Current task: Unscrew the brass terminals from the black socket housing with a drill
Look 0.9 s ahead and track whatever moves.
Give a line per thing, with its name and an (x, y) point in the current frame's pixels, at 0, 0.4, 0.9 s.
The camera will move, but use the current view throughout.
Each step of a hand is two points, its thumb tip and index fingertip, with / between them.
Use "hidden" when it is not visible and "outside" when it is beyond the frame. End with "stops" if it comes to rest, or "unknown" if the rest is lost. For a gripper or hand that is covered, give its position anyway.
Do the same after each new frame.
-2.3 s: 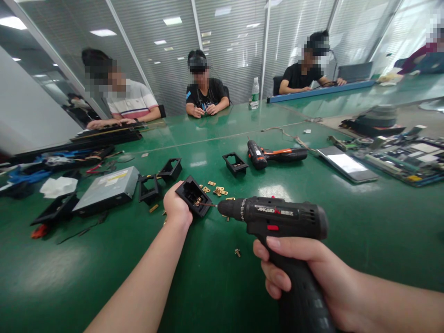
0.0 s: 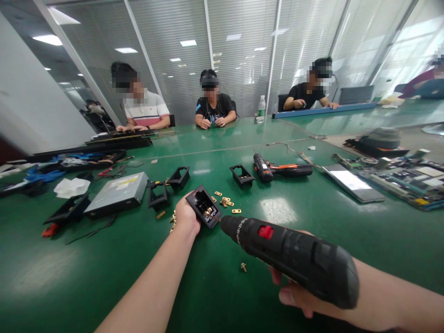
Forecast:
left hand: (196, 192)/(198, 193) (196, 189)/(196, 189) (183, 179)/(193, 190)
right hand: (277, 299)/(250, 229) (274, 312)/(247, 230) (274, 302)/(263, 272)

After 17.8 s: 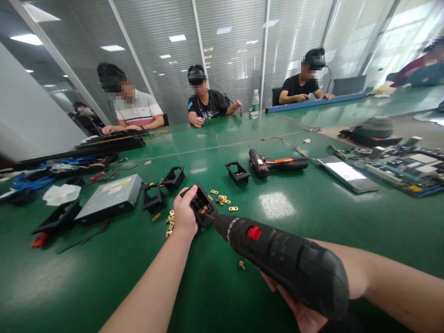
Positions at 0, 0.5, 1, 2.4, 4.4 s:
black cordless drill with red switches: hidden (281, 249) hidden (277, 260) (280, 260)

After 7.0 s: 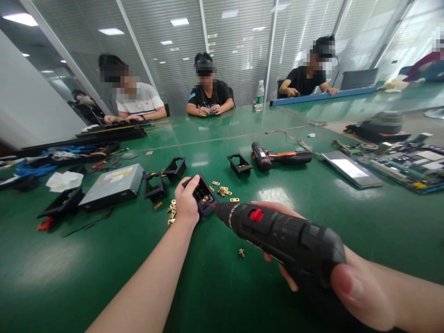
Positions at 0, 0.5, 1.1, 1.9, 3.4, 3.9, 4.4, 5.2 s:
left hand: (200, 175)/(196, 184) (181, 173)/(193, 185) (184, 171)/(193, 185) stops
right hand: (328, 292)/(254, 210) (333, 293)/(251, 209) (346, 282)/(253, 205) (342, 295)/(251, 212) (351, 283)/(257, 211) unknown

